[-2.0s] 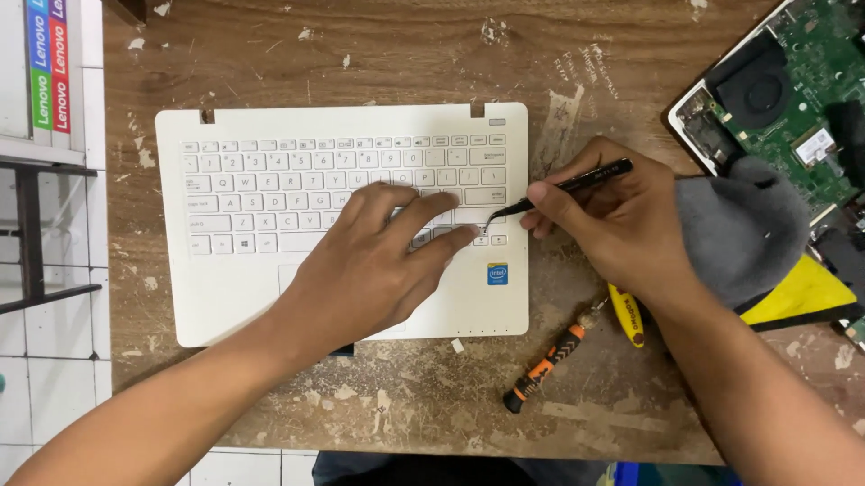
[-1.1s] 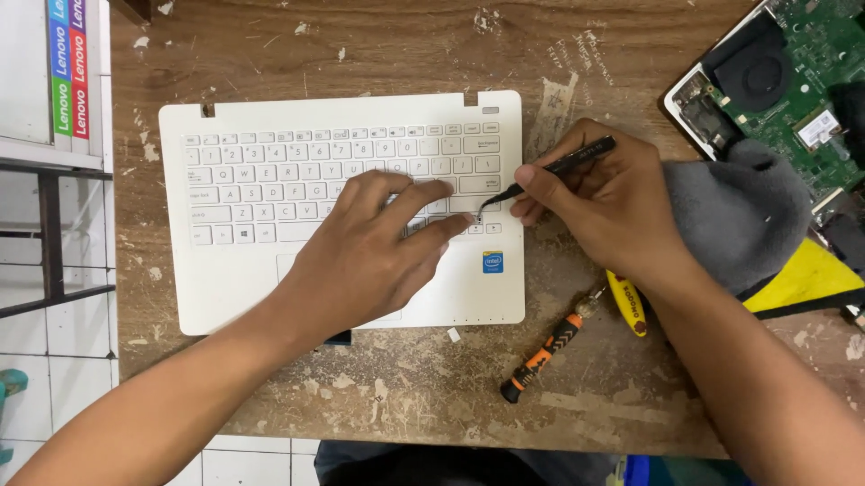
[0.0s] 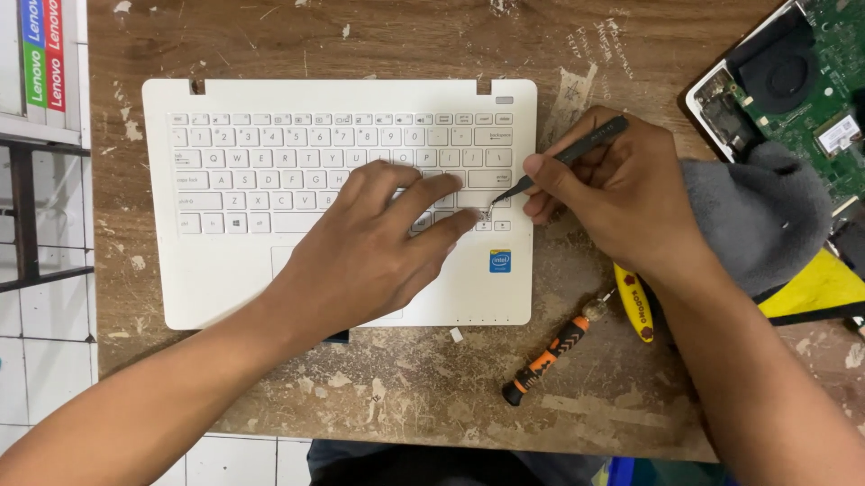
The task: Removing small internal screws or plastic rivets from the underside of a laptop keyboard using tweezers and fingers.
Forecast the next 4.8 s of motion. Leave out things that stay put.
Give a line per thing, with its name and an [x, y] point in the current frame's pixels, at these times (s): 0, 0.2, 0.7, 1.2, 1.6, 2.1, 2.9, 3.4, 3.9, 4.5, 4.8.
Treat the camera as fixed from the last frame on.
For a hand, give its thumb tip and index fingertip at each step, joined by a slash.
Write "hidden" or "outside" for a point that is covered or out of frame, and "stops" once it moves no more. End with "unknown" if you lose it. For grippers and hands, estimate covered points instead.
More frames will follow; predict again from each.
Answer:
black curved tweezers: [560, 161] [561, 159] [565, 159] [570, 160] [573, 162] [571, 175] [569, 175] [574, 180] [570, 180] [567, 175] [570, 169]
left hand: [446, 240]/[469, 213] [447, 240]/[473, 206] [486, 225]/[482, 207] [492, 222]/[479, 215] [490, 223]/[477, 207] [472, 245]/[466, 220] [439, 232]/[471, 212] [470, 235]/[474, 213] [460, 231]/[470, 210] [466, 237]/[472, 213] [471, 239]/[466, 209]
right hand: [526, 159]/[544, 167] [527, 158]/[546, 166] [531, 159]/[552, 165] [533, 159]/[556, 163] [536, 157]/[561, 164] [538, 165]/[566, 175] [535, 163]/[563, 177] [539, 170]/[569, 178] [538, 168]/[567, 180] [533, 166]/[560, 177] [537, 160]/[562, 171]

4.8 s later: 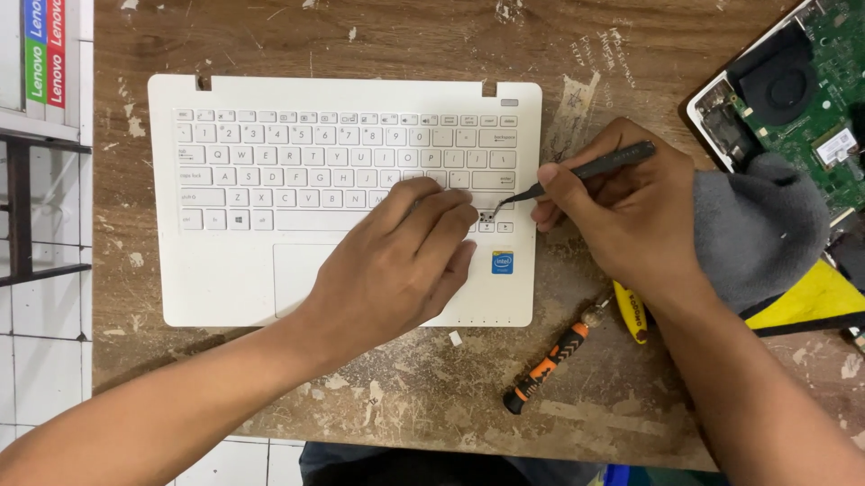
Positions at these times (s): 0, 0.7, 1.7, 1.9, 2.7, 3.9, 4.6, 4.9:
left hand: [474, 242]/[469, 213] [472, 244]/[465, 225] [470, 246]/[479, 220] [472, 248]/[475, 220] [475, 247]/[474, 215] [476, 247]/[471, 218] [479, 244]/[483, 208] [475, 238]/[477, 232]

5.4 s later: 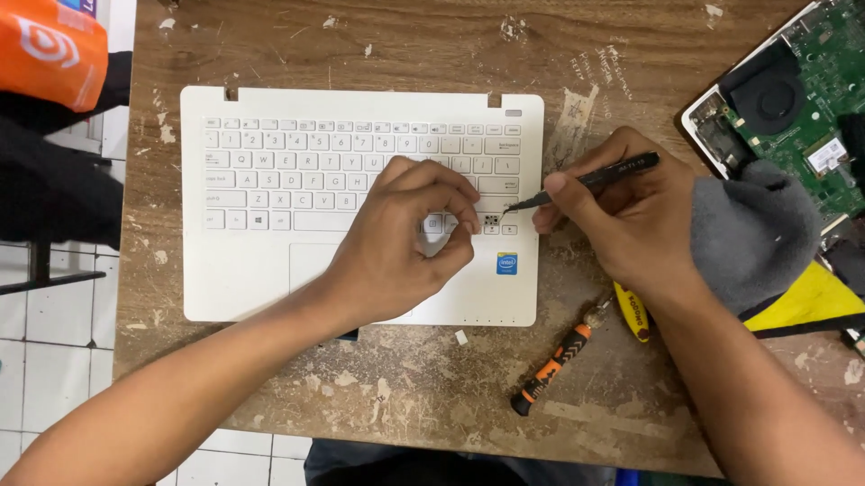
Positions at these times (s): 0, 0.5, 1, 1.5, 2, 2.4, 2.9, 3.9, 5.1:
tiny white plastic key hinge clip: [476, 228] [475, 219] [476, 220] [489, 229] [482, 218] [479, 221] [478, 227] [481, 227] [511, 230]
left hand: [465, 235]/[476, 232] [469, 229]/[474, 207] [471, 231]/[477, 215] [494, 247]/[491, 226] [486, 227]/[481, 225] [479, 231]/[474, 233] [479, 237]/[472, 241] [482, 241]/[475, 237] outside
right hand: [546, 174]/[576, 184] [531, 182]/[556, 188] [531, 183]/[553, 189] [541, 188]/[564, 188] [544, 185]/[568, 186] [549, 188]/[572, 185] [544, 193]/[566, 191] [544, 189]/[570, 187] [571, 184]/[579, 182]

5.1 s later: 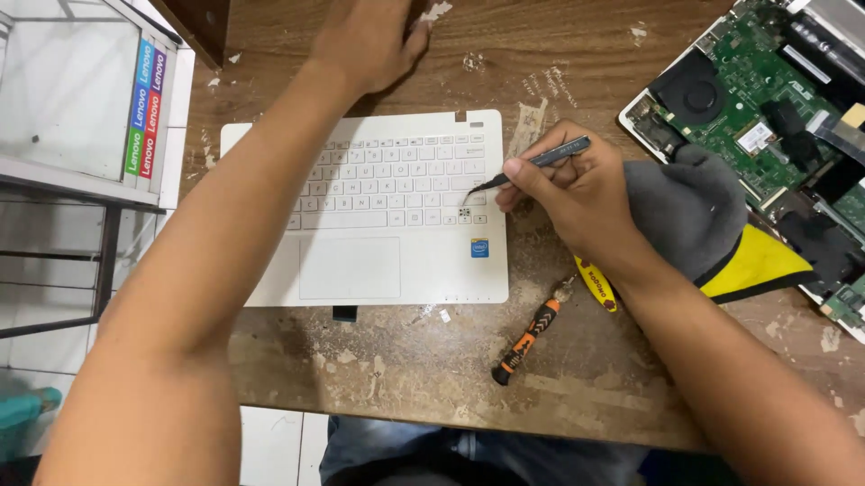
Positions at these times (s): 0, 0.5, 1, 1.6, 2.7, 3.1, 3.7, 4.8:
black curved tweezers: [526, 166] [531, 165] [534, 160] [533, 144] [532, 159] stops
tiny white plastic key hinge clip: [462, 204] [466, 203] [467, 200] [463, 179] [457, 192] [457, 191] [458, 189] [463, 186]
right hand: [509, 163]/[518, 162] [512, 162]/[520, 158] [509, 156]/[528, 161] [518, 139]/[532, 143] [514, 153]/[531, 155] stops

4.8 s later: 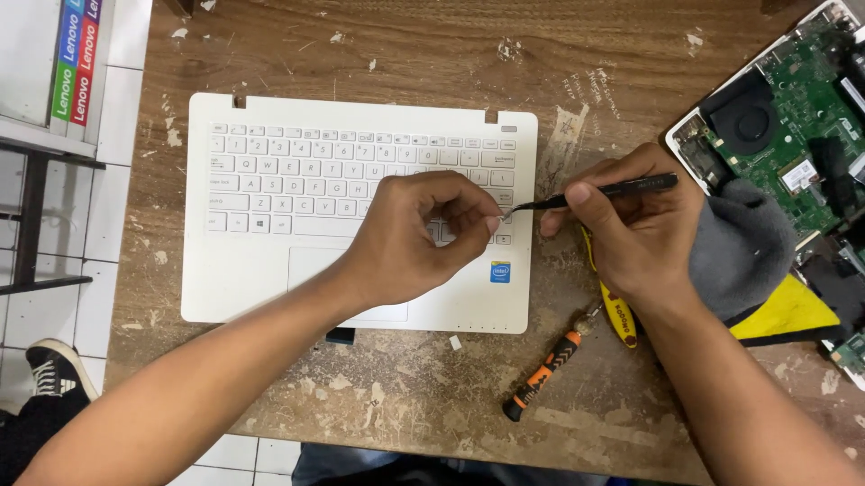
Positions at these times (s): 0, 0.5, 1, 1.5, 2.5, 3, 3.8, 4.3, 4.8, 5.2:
tiny white plastic key hinge clip: [503, 217] [503, 221] [501, 216] [501, 220] [514, 238] [515, 228] [515, 230] [502, 234] stops
left hand: [494, 224]/[498, 221] [492, 225]/[494, 226] [490, 221]/[496, 223] [491, 229]/[496, 229] [498, 224]/[471, 254] [503, 224]/[463, 267] [507, 230]/[489, 244] [481, 229]/[490, 221] [490, 234]/[492, 236] [488, 234]/[490, 232]
right hand: [571, 185]/[590, 188] [574, 186]/[596, 190] [576, 185]/[597, 187] [573, 187]/[597, 187] [590, 187]/[598, 191] [579, 183]/[591, 189] [580, 182]/[591, 188] [572, 192]/[589, 193] [563, 196]/[591, 197] [579, 181]/[591, 187]

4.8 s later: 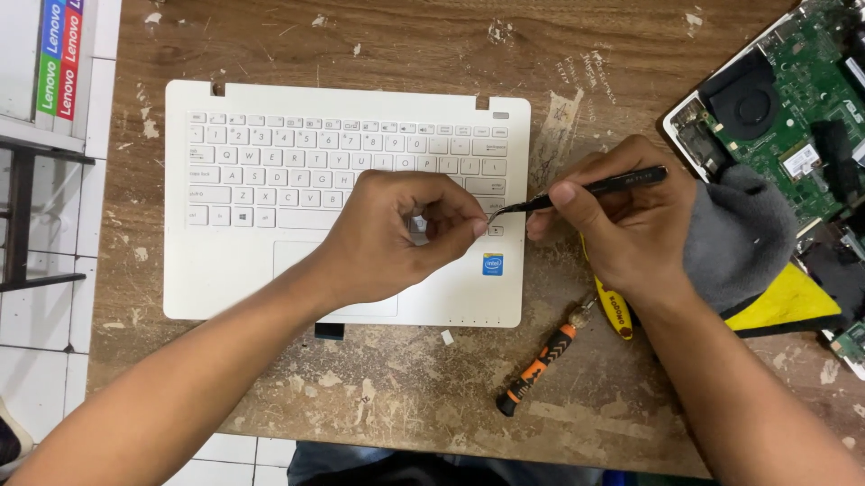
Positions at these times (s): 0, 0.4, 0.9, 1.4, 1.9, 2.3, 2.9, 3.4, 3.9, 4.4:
black curved tweezers: [578, 192] [589, 180] [589, 177] [590, 177] [590, 175] [567, 180] [547, 180] [548, 179] [551, 179] [555, 183]
tiny white plastic key hinge clip: [488, 220] [486, 224] [506, 225] [505, 218] [504, 212] [487, 222] stops
left hand: [480, 226]/[482, 228] [478, 226]/[480, 224] [487, 224]/[494, 227] [493, 224]/[500, 227] [498, 226]/[493, 219] [459, 220]/[464, 206] [456, 236]/[460, 221] [453, 235]/[459, 222] [440, 217]/[453, 226] [446, 240]/[466, 227]
right hand: [555, 185]/[584, 186] [573, 169]/[585, 175] [578, 172]/[591, 173] [571, 171]/[586, 178] [572, 170]/[587, 179] [537, 175]/[559, 180] [518, 179]/[536, 182] [518, 178]/[537, 180] [519, 177]/[539, 179] [525, 178]/[546, 183]

